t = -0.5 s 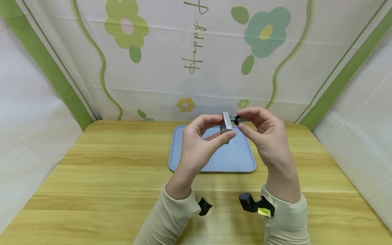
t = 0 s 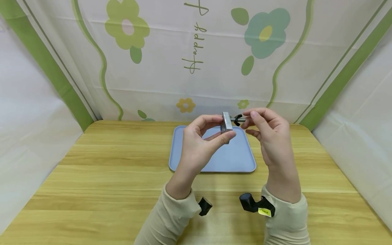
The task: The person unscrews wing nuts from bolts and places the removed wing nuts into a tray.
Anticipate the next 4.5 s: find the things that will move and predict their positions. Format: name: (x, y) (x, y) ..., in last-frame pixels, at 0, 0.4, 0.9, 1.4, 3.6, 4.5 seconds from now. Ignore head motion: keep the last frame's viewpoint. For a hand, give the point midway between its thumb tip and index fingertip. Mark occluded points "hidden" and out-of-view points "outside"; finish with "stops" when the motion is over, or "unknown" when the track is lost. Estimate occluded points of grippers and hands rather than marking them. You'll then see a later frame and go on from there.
right hand: (248, 112) (246, 113) (242, 117) (241, 119) (241, 116) (239, 119)

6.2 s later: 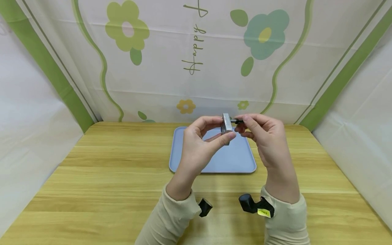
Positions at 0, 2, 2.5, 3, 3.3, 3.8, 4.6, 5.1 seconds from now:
right hand: (240, 118) (244, 116) (240, 118) (239, 119) (239, 120) (249, 114) (241, 118) (240, 120)

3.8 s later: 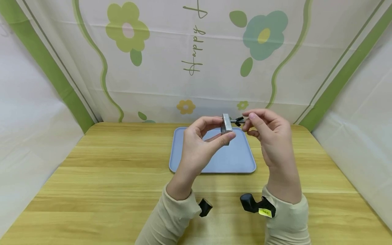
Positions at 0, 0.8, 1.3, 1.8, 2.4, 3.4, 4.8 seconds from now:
right hand: (248, 114) (240, 118) (239, 120) (245, 116) (247, 114) (239, 121) (241, 118)

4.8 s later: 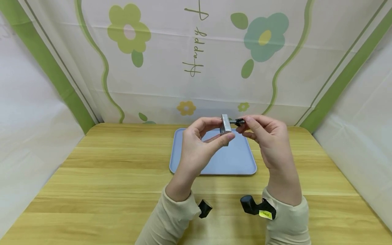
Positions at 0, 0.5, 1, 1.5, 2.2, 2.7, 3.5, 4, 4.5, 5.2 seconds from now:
right hand: (243, 119) (241, 120) (240, 120) (249, 115) (245, 118) (242, 120) (241, 123) (252, 115) (246, 117) (242, 121)

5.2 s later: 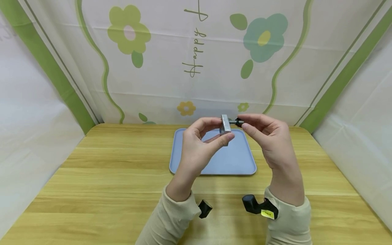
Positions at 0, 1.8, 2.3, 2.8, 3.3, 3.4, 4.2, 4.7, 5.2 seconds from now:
right hand: (241, 121) (245, 118) (244, 119) (241, 121) (241, 123) (241, 123) (249, 117) (245, 119) (241, 120)

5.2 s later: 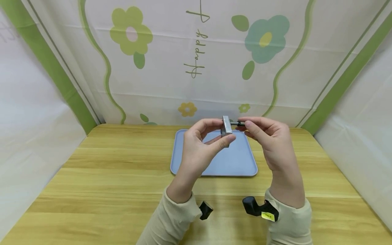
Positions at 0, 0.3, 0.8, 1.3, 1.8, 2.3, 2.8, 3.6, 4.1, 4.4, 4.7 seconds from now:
right hand: (243, 121) (242, 122) (248, 121) (254, 119) (248, 121) (244, 122) (242, 123) (251, 119) (246, 121) stops

